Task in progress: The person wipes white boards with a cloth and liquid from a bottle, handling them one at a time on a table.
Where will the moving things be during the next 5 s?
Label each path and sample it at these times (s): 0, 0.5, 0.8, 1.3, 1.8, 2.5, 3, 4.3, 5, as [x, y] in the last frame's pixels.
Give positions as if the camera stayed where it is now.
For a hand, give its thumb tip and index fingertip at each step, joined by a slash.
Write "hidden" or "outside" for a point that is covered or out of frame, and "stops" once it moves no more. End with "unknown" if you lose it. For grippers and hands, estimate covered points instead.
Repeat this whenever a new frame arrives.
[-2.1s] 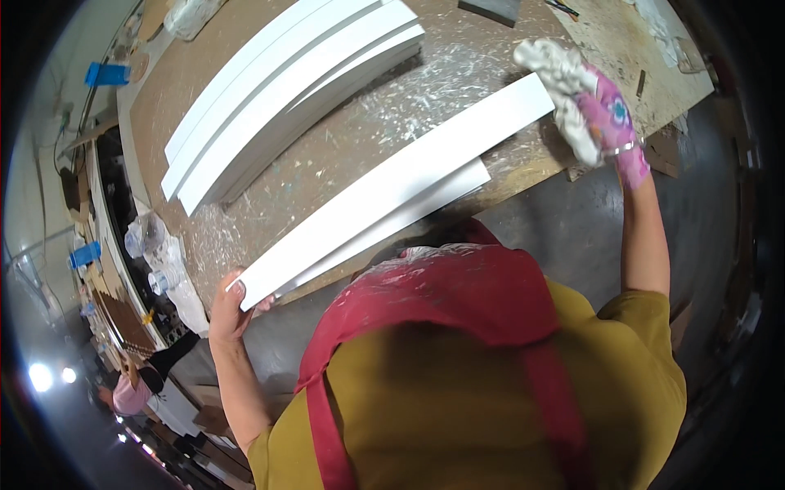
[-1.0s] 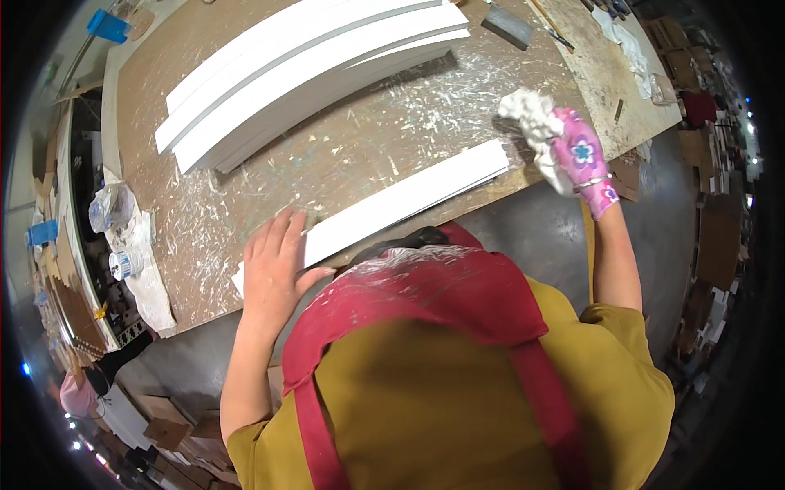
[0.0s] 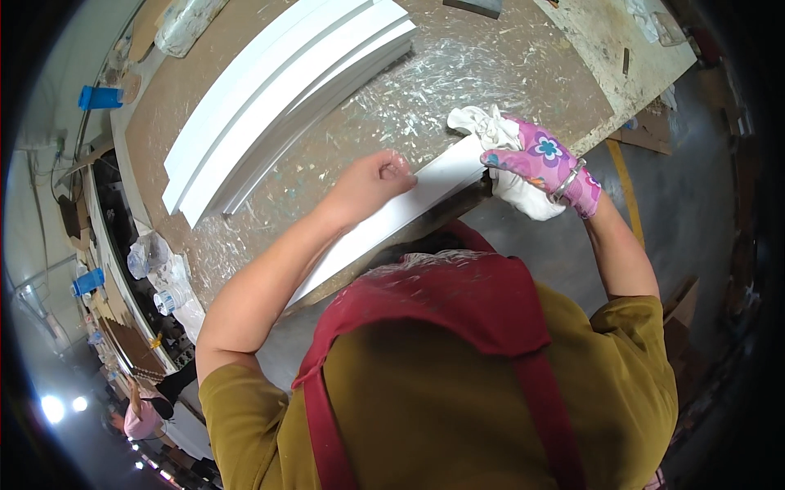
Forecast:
left hand: [408, 178]/[402, 183] [449, 156]/[440, 155] [464, 128]/[456, 131] [439, 163]/[430, 161] [464, 143]/[451, 145] [446, 154]/[435, 157] [449, 153]/[438, 155] [436, 179]/[415, 172] [434, 178]/[420, 153]

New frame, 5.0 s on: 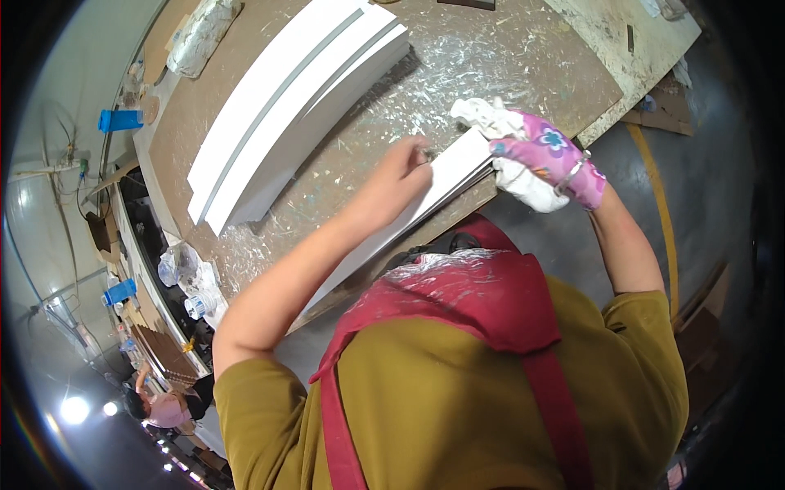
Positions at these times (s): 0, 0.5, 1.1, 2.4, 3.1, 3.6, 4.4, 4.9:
white cloth: [505, 145] [462, 126] [549, 80] [471, 20] [469, 20] [351, 120] [441, 41] [515, 13]
long white board: [267, 98] [267, 98] [267, 98] [312, 138] [394, 116] [449, 71] [416, 114] [420, 109]
left hand: [438, 176]/[426, 152] [402, 239]/[381, 206] [413, 240]/[393, 204] [246, 257]/[216, 236] [347, 192]/[320, 162] [365, 213]/[334, 180] [345, 176]/[378, 193] [316, 180]/[338, 195]
right hand: [497, 146]/[488, 127] [489, 148]/[468, 120] [559, 74]/[547, 53] [481, 2]/outside [488, 41]/[481, 27] [407, 123]/[376, 109] [460, 48]/[443, 31] [522, 19]/outside

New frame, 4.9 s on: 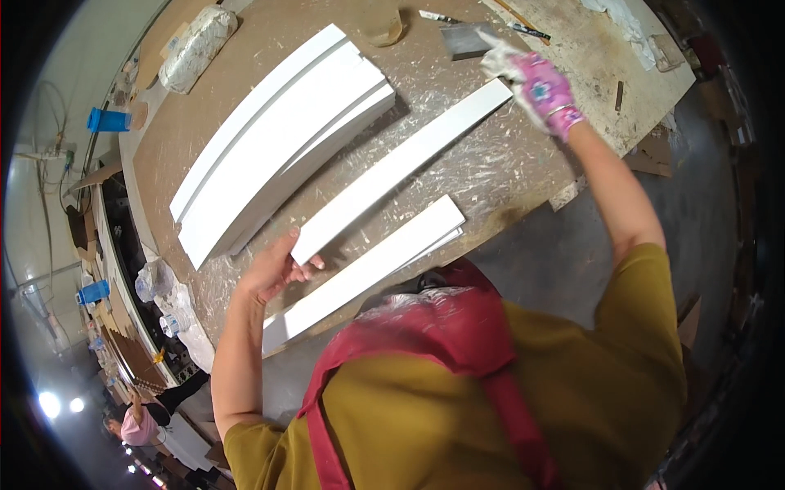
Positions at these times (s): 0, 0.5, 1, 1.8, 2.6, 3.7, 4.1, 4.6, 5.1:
white cloth: [507, 69] [508, 86] [514, 96] [451, 127] [446, 127] [451, 124] [369, 201] [467, 158] [468, 166]
long white board: [399, 163] [353, 204] [329, 231] [351, 220] stops
left hand: [293, 227]/[313, 241] [336, 229]/[326, 198] [335, 237]/[327, 214] [375, 209]/[364, 192] [384, 205]/[371, 186] [407, 162]/[395, 152] [314, 261]/[309, 236] [355, 211]/[339, 195] [411, 179]/[398, 161]
right hand: [513, 75]/[502, 49] [526, 97]/[517, 67] [528, 98]/[519, 66] [443, 173]/[420, 144] [444, 172]/[421, 144] [446, 164]/[421, 135] [383, 182]/[372, 185] [423, 142]/[436, 146] [443, 170]/[427, 148]

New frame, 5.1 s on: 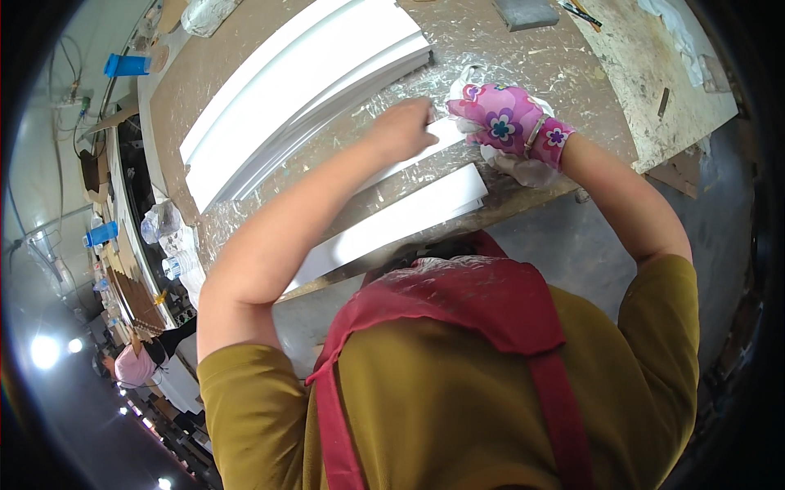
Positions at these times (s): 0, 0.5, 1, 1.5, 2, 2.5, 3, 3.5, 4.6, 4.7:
white cloth: [500, 137] [498, 141] [489, 126] [548, 63] [489, 51] [567, 109] [359, 140] [573, 65] [554, 62] [557, 64]
long white board: [294, 92] [294, 92] [294, 92] [294, 92] [287, 113] [379, 128] [484, 95] [434, 114] [352, 172] [351, 183]
left hand: [437, 142]/[426, 121] [446, 140]/[431, 121] [382, 184]/[374, 152] [214, 200]/[186, 187] [224, 204]/[203, 189] [279, 207]/[255, 184] [322, 196]/[306, 163] [314, 170]/[321, 176] [321, 207]/[311, 177] [311, 220]/[304, 191]
right hand: [473, 137]/[459, 112] [470, 136]/[457, 107] [489, 129]/[470, 82] [561, 54]/[540, 39] [495, 28]/[482, 19] [585, 89]/[573, 78] [413, 142]/[383, 109] [590, 54]/[575, 11] [580, 75]/[561, 40] [581, 76]/[564, 41]

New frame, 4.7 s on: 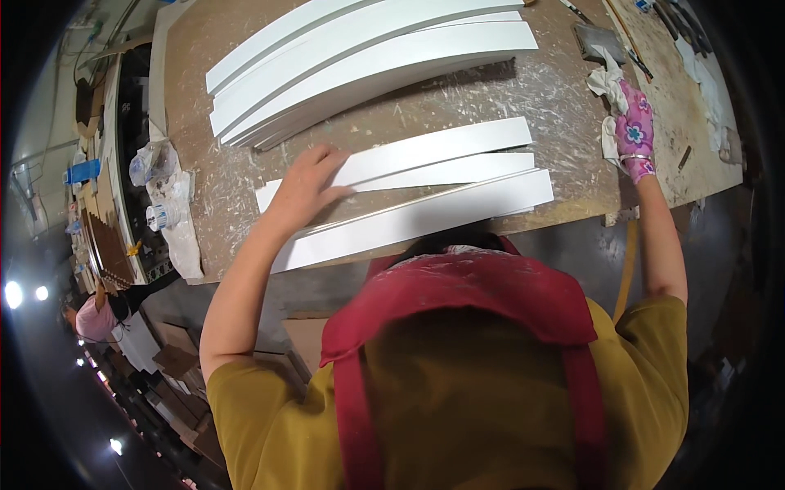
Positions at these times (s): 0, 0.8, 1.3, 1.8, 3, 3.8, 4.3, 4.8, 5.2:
white cloth: [610, 100] [614, 106] [559, 166] [601, 99] [613, 73] [472, 104] [544, 89] [604, 108] [608, 109]
long white board: [399, 157] [405, 188] [393, 192] [401, 189] stops
long white board: [356, 34] [356, 34] [356, 34] [363, 35] [463, 109] [559, 103] [492, 127] [416, 148] [393, 167]
left hand: [349, 187]/[347, 153] [362, 195]/[369, 178] [373, 187]/[365, 180] [234, 126]/[215, 105] [366, 151]/[329, 79] [421, 126]/[425, 162] [406, 135]/[404, 168] [312, 176]/[311, 176] [272, 205]/[280, 204]
right hand: [627, 118]/[622, 84] [627, 109]/[623, 80] [572, 159]/[551, 131] [630, 88]/[624, 41] [607, 81]/[595, 49] [507, 154]/[493, 102] [566, 108]/[559, 81] [619, 119]/[619, 89] [620, 119]/[621, 91]

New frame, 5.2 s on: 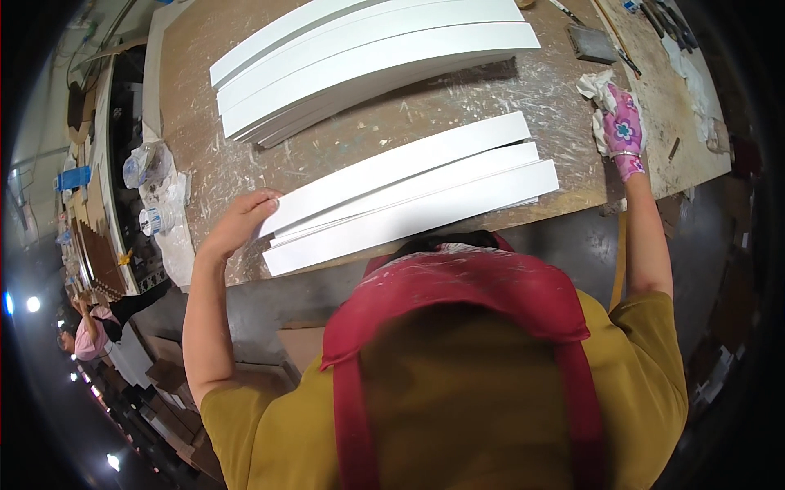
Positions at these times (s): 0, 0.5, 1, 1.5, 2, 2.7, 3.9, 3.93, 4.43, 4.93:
white cloth: [600, 104] [598, 103] [553, 164] [542, 160] [541, 156] [539, 152] [607, 161] [609, 146] [559, 102] [587, 142]
long white board: [395, 165] [407, 185] [411, 182] [392, 192] stops
long white board: [374, 59] [374, 59] [374, 59] [374, 59] [374, 59] [374, 59] [374, 59] [374, 59] [368, 71] [445, 96]
left hand: [275, 204]/[282, 203] [299, 222]/[297, 201] [389, 218]/[396, 167] [444, 186]/[437, 182] [470, 177]/[453, 173] [489, 168]/[477, 166] [381, 225]/[360, 164] [370, 214]/[343, 153] [252, 145]/[229, 123] [332, 143]/[307, 90]
right hand: [612, 114]/[611, 87] [608, 112]/[609, 86] [572, 159]/[568, 128] [539, 168]/[561, 143] [536, 167]/[558, 140] [537, 166]/[556, 142] [608, 127]/[608, 108] [612, 116]/[609, 97] [568, 82]/[558, 63] [609, 117]/[603, 103]

